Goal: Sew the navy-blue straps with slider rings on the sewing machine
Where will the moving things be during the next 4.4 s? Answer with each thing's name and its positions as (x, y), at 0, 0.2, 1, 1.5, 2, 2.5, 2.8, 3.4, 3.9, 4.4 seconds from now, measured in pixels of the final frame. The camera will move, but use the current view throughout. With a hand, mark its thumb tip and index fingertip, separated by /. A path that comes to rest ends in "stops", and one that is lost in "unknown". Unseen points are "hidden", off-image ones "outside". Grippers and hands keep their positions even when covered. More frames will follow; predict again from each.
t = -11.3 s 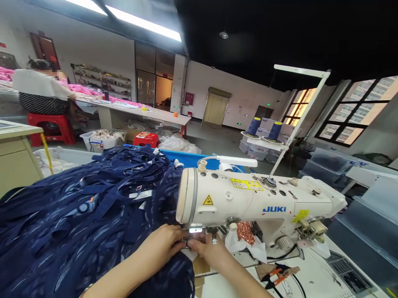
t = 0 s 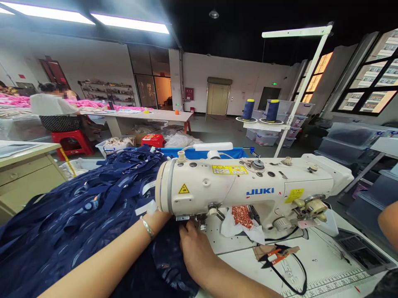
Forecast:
navy-blue garment with straps: (167, 252) (167, 254) (164, 258) (164, 264) (170, 257) (167, 249) (167, 248) (172, 255) (164, 247) (172, 252)
right hand: (194, 240)/(180, 234) (196, 242)/(183, 233) (192, 239)/(183, 234) (182, 245)/(174, 236) (187, 239)/(177, 235) (186, 235)/(187, 234) (188, 235)/(189, 233) (188, 233)/(189, 229) (187, 233)/(189, 230) (190, 236)/(191, 231)

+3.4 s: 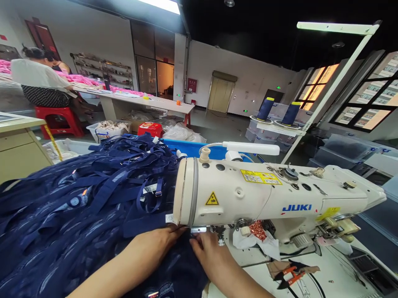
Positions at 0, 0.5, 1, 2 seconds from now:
navy-blue garment with straps: (176, 265) (166, 254) (176, 262) (179, 262)
left hand: (169, 240)/(190, 228) (150, 182)/(136, 164) (174, 240)/(190, 227) (179, 236)/(186, 240)
right hand: (194, 239)/(194, 234) (193, 239)/(195, 235) (196, 242)/(196, 236) (209, 233)/(196, 230)

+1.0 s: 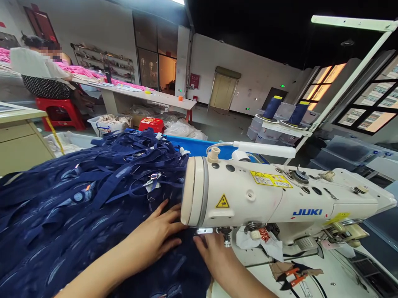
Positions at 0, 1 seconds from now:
left hand: (178, 239)/(194, 226) (182, 235)/(189, 239)
right hand: (199, 241)/(198, 235) (212, 232)/(198, 229)

